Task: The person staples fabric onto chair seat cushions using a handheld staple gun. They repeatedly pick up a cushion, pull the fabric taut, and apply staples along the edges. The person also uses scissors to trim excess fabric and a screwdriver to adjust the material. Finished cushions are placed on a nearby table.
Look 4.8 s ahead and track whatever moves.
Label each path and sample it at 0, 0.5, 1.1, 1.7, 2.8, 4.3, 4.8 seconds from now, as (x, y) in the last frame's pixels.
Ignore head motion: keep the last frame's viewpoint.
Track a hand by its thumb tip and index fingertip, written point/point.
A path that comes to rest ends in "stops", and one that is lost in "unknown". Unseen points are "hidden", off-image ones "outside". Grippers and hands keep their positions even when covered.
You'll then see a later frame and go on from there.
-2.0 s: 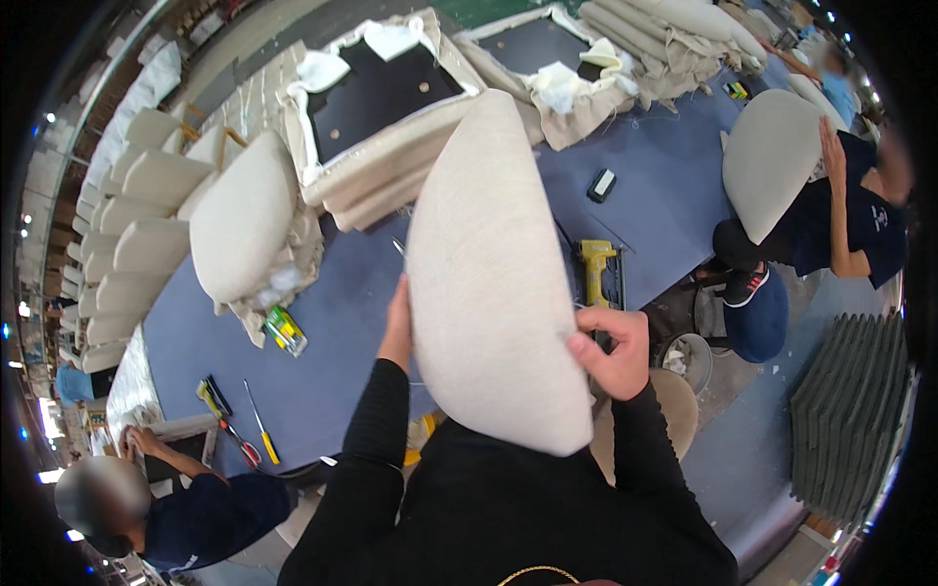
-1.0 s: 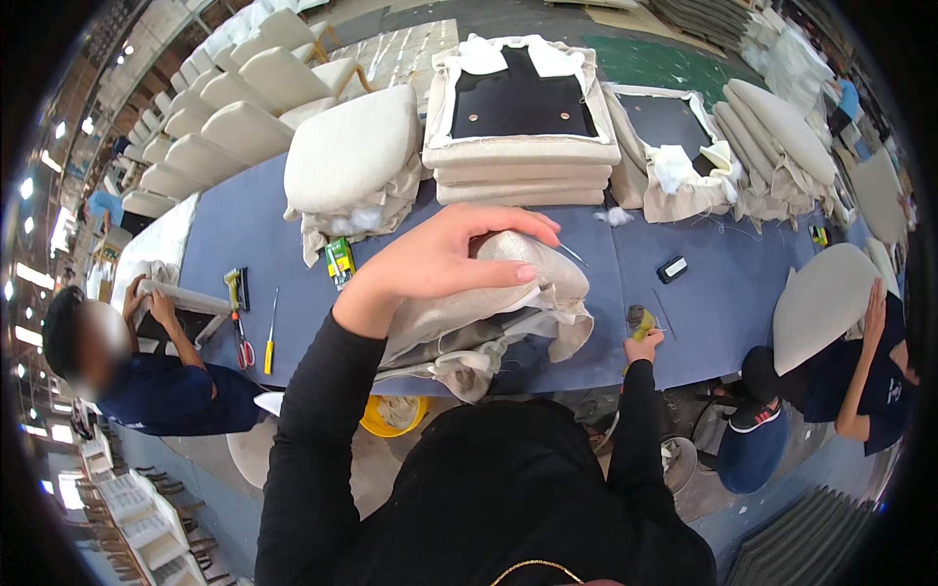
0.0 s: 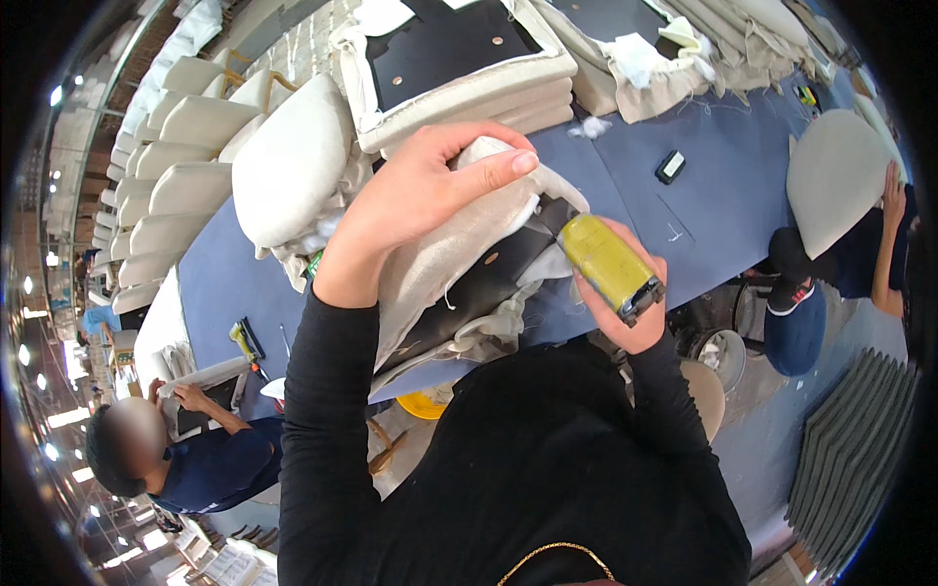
beige fabric seat cushion: (466, 267) (470, 246) (475, 246) (496, 235) (468, 249) (471, 243) (471, 260)
yellow pneumatic staple gun: (601, 261) (626, 243) (608, 206) (610, 207) (612, 206) (601, 224) (575, 227)
left hand: (523, 161)/(526, 160) (510, 126)/(527, 138) (502, 135)/(489, 83) (512, 167)/(534, 79) (486, 137)/(482, 100) (463, 138)/(452, 147) (491, 190)/(517, 111)
right hand: (578, 279)/(588, 228) (598, 262)/(605, 188) (584, 229)/(589, 169) (576, 243)/(585, 170) (586, 223)/(586, 167) (575, 226)/(578, 174) (552, 236)/(552, 178)

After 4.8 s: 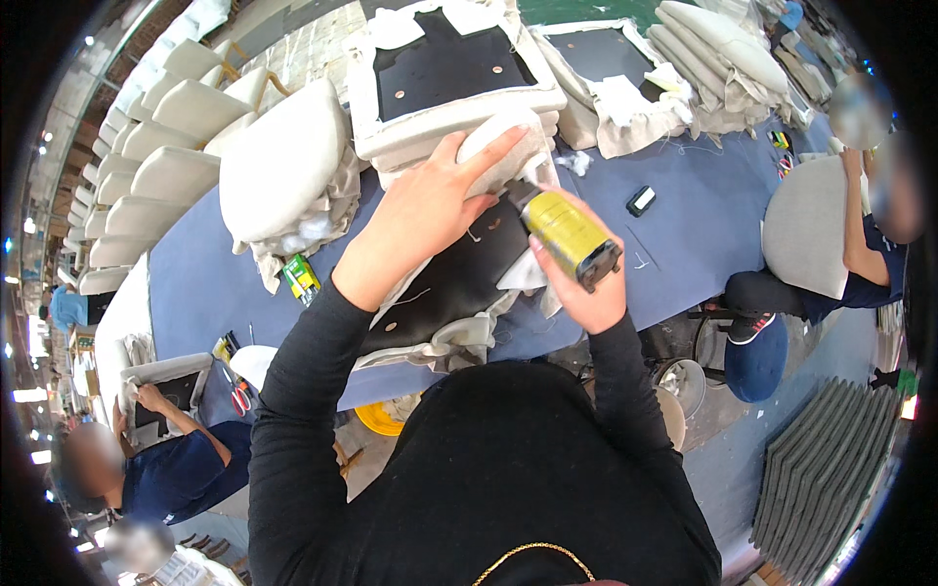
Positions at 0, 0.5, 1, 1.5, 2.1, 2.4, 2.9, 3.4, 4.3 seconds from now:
beige fabric seat cushion: (462, 261) (458, 256) (439, 255) (395, 384) (434, 326) (446, 321) (434, 316) (419, 314) (357, 345)
yellow pneumatic staple gun: (564, 231) (522, 253) (556, 247) (600, 284) stops
left hand: (485, 200)/(520, 130) (461, 217)/(515, 134) (456, 230)/(457, 118) (319, 372)/(332, 336) (346, 401)/(365, 385) (396, 389)/(387, 385) (374, 286)/(342, 298) (393, 409)/(418, 393) (306, 353)/(297, 325)
right hand: (538, 243)/(544, 192) (509, 263)/(509, 211) (533, 267)/(538, 217) (556, 263)/(545, 260) (517, 288)/(515, 239) (518, 277)/(532, 240) (479, 243)/(478, 215) (409, 211)/(427, 200) (562, 283)/(566, 257)

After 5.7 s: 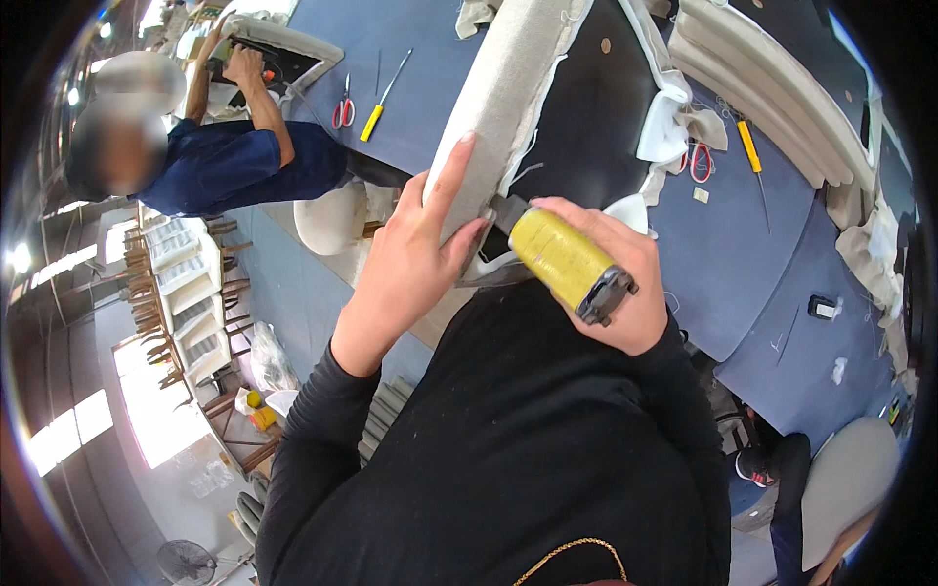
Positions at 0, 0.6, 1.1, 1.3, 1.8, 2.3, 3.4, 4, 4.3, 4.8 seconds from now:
beige fabric seat cushion: (550, 125) (556, 110) (553, 115) (548, 119) (554, 115) (550, 119) (541, 125) (541, 131) (542, 131) (589, 161)
yellow pneumatic staple gun: (564, 259) (544, 270) (561, 251) (558, 258) (539, 279) (528, 290) (516, 296) (517, 309) (509, 321) (694, 271)
left hand: (472, 225)/(464, 135) (483, 247)/(480, 141) (447, 203)/(446, 152) (469, 231)/(466, 153) (473, 250)/(477, 150) (467, 253)/(474, 147) (455, 256)/(451, 144) (453, 269)/(455, 144) (447, 271)/(455, 144) (543, 305)/(516, 165)
right hand: (557, 282)/(544, 195) (543, 299)/(531, 214) (563, 278)/(541, 196) (555, 287)/(539, 202) (533, 309)/(523, 222) (529, 316)/(516, 231) (516, 323)/(504, 235) (514, 333)/(499, 244) (510, 340)/(490, 256) (684, 293)/(698, 250)

